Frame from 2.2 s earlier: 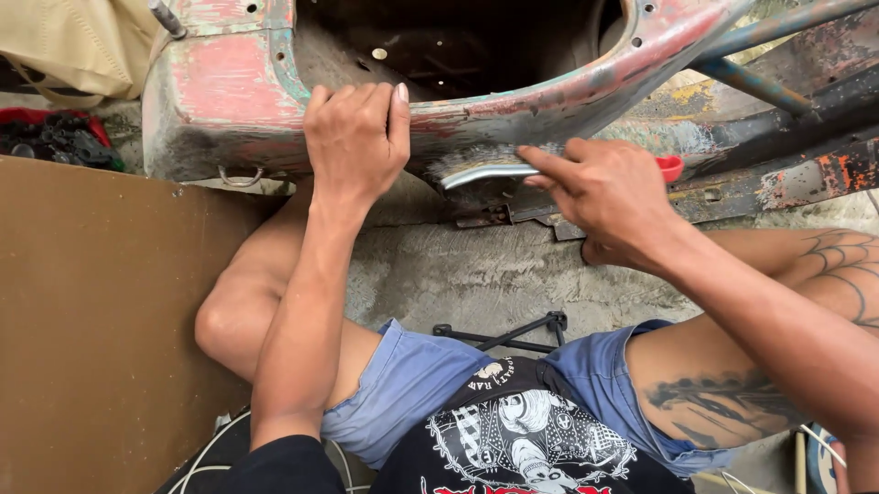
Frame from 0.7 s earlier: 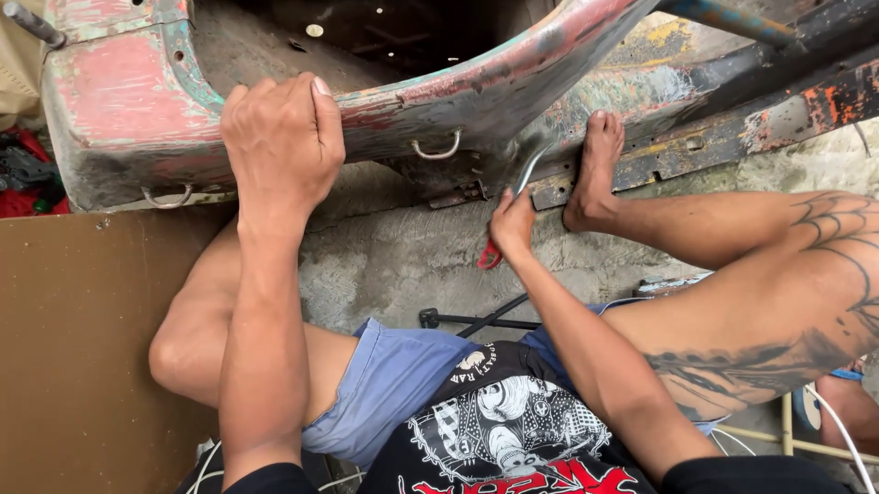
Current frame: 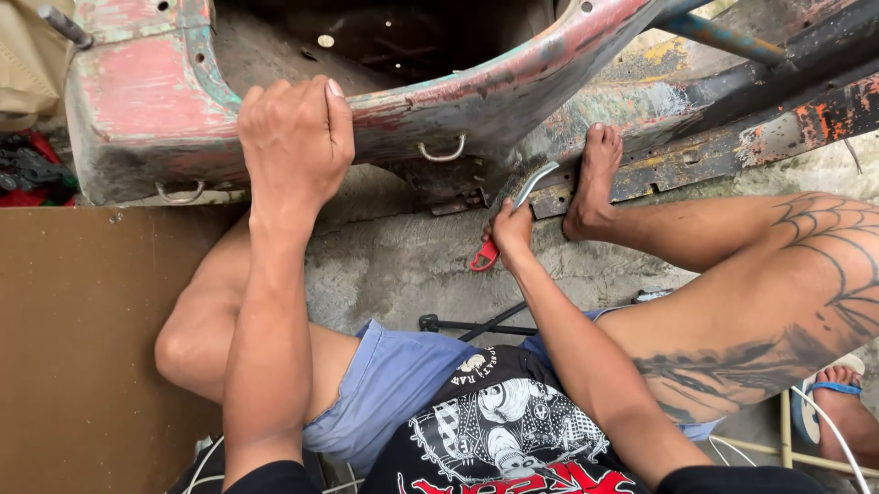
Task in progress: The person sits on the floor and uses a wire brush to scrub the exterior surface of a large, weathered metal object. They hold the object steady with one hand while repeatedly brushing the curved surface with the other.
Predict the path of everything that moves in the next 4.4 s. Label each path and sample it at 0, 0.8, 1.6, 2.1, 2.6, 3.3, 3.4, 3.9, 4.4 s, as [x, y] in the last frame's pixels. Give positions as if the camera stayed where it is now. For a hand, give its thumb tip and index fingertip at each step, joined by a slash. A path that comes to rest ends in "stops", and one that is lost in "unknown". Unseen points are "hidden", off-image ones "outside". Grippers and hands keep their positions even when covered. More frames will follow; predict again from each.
wire brush with red and grey handle: [512, 213] [514, 208] [503, 218] [502, 220] [520, 210] [509, 222] [501, 226] [514, 207] [511, 209]
right hand: [512, 197]/[506, 202] [513, 194]/[509, 203] [500, 205]/[499, 215] [500, 205]/[498, 215] [512, 195]/[513, 204] [498, 213]/[499, 218] [497, 212]/[495, 220] [510, 193]/[508, 204] [508, 194]/[505, 202]

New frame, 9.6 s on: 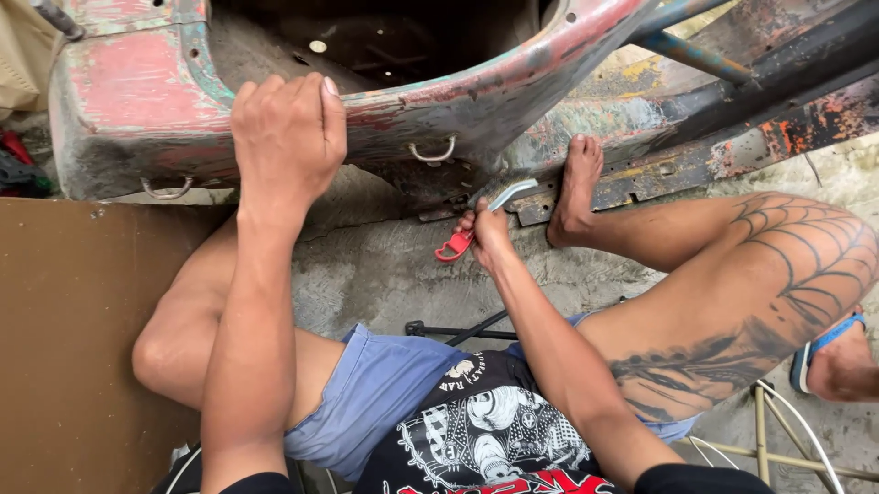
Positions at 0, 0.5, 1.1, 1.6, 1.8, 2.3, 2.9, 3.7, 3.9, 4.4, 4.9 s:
wire brush with red and grey handle: [485, 214] [484, 221] [491, 216] [494, 215] [504, 205] [503, 209] [490, 212] [507, 204] [499, 210] [504, 211] [497, 216]
right hand: [483, 198]/[483, 206] [482, 207]/[481, 211] [490, 201]/[488, 205] [492, 200]/[492, 208] [497, 195]/[497, 203] [497, 196]/[498, 205] [484, 200]/[484, 208] [498, 190]/[497, 196] [494, 195]/[495, 202] [496, 200]/[498, 208] [490, 204]/[493, 210]

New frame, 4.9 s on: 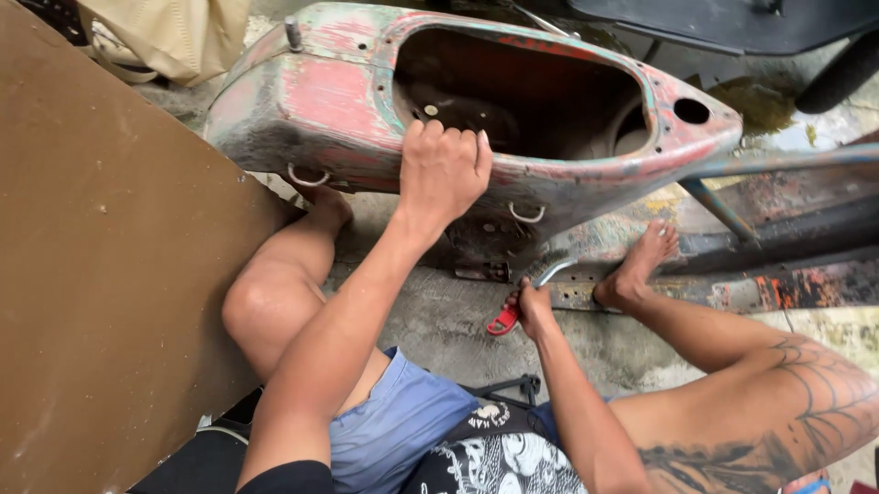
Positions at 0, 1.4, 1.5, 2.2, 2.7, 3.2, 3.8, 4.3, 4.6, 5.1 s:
wire brush with red and grey handle: [529, 290] [544, 284] [544, 285] [538, 291] [541, 299] [549, 285] [545, 277] [539, 282] [532, 286] [530, 284]
right hand: [527, 277]/[525, 283] [539, 273]/[536, 280] [540, 273]/[539, 278] [537, 278]/[537, 285] [532, 284]/[533, 291] [541, 270]/[541, 278] [540, 265]/[538, 273] [538, 266]/[537, 274] [533, 270]/[532, 279] [528, 272]/[532, 278]

